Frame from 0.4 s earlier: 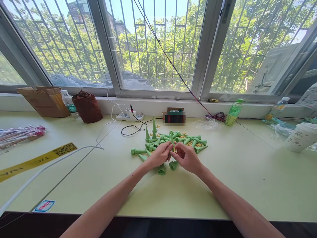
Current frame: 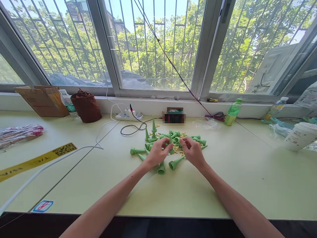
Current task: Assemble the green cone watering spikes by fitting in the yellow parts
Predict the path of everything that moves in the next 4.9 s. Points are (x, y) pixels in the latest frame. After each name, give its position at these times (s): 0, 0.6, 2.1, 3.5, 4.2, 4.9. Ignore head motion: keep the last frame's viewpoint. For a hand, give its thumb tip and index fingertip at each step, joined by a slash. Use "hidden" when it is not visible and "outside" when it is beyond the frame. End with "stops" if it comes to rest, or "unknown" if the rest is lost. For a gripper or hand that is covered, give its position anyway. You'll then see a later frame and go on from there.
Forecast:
left hand: (174, 144)/(171, 147) (174, 151)/(170, 152) (169, 139)/(169, 148) (170, 140)/(168, 149) (176, 149)/(172, 150) (173, 142)/(172, 146)
right hand: (181, 140)/(180, 145) (180, 146)/(178, 147) (186, 148)/(184, 152) (189, 151)/(184, 149) (183, 146)/(183, 149) (180, 143)/(181, 146)

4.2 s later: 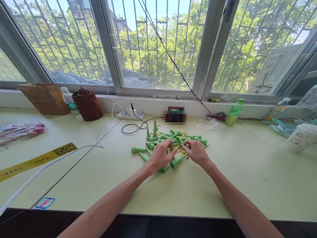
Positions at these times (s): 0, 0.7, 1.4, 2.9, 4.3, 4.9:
small yellow valve part: (182, 146) (182, 143) (178, 143) (177, 147) (175, 149) (174, 149)
left hand: (177, 149)/(173, 149) (174, 142)/(173, 145) (171, 138)/(170, 143) (175, 141)/(174, 145) stops
right hand: (184, 146)/(184, 148) (181, 143)/(182, 145) (179, 144)/(178, 147) (176, 146)/(180, 154) (176, 148)/(178, 154) (176, 149)/(177, 153)

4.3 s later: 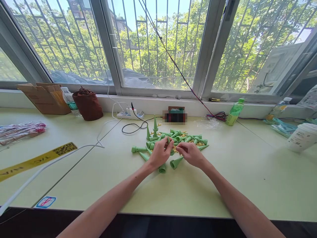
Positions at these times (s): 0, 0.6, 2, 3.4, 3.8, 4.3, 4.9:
right hand: (176, 148)/(179, 154) (176, 149)/(178, 153) (175, 149)/(176, 151) (176, 149)/(181, 156) (175, 150)/(175, 148) (176, 150)/(180, 154) (174, 150)/(182, 156)

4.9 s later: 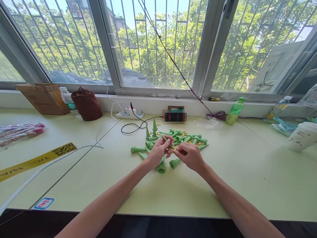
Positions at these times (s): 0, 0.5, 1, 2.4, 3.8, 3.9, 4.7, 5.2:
green cone watering spike: (169, 143) (169, 144) (170, 146) (171, 141) (138, 121) (137, 121) (141, 132) (142, 134)
left hand: (173, 139)/(173, 141) (172, 137)/(170, 140) (173, 138)/(172, 141) (176, 145)/(177, 142) (140, 119)/(140, 119) (138, 119)/(138, 121) (143, 136)/(143, 135) (146, 124)/(140, 122)
right hand: (174, 149)/(182, 156) (175, 148)/(174, 148) (176, 148)/(176, 149) (176, 146)/(178, 149) (177, 142)/(180, 152) stops

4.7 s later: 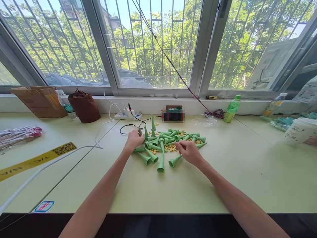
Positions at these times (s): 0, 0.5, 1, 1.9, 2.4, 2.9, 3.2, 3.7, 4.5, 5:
green cone watering spike: (162, 145) (162, 145) (162, 145) (164, 149) (165, 147) (168, 146) stops
left hand: (142, 136)/(142, 136) (144, 125)/(138, 123) (165, 142)/(164, 138) (163, 141)/(161, 142) (163, 139)/(162, 140) (167, 138)/(164, 140) (168, 137)/(165, 140) (168, 138)/(166, 143) stops
right hand: (175, 142)/(179, 153) (175, 143)/(180, 152) (177, 140)/(180, 149) (180, 142)/(179, 144) (178, 146)/(173, 146) (177, 148)/(172, 148) (177, 148)/(173, 149) (178, 148)/(174, 148) (176, 145)/(177, 147) (177, 141)/(177, 142)

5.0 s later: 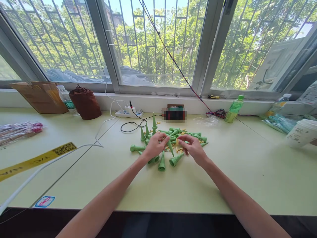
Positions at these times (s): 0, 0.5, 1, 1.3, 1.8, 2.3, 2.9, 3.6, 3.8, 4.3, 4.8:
green cone watering spike: (170, 145) (176, 146) (177, 147) (177, 147) (176, 147) (176, 146) (176, 143) (173, 141) stops
left hand: (171, 137)/(168, 142) (174, 138)/(172, 142) (175, 139)/(175, 142) (175, 138)/(178, 142) (175, 138)/(178, 143) (175, 140)/(173, 144) (175, 142)/(175, 146) (174, 143)/(173, 147) (174, 144)/(175, 145) stops
right hand: (178, 140)/(178, 141) (180, 139)/(179, 138) (179, 140)/(178, 139) (179, 140)/(178, 140) (178, 140)/(177, 142) (177, 140)/(179, 145) (177, 140)/(179, 145) (175, 142)/(179, 148) (174, 143)/(179, 149) (174, 144)/(180, 152) (176, 141)/(179, 147)

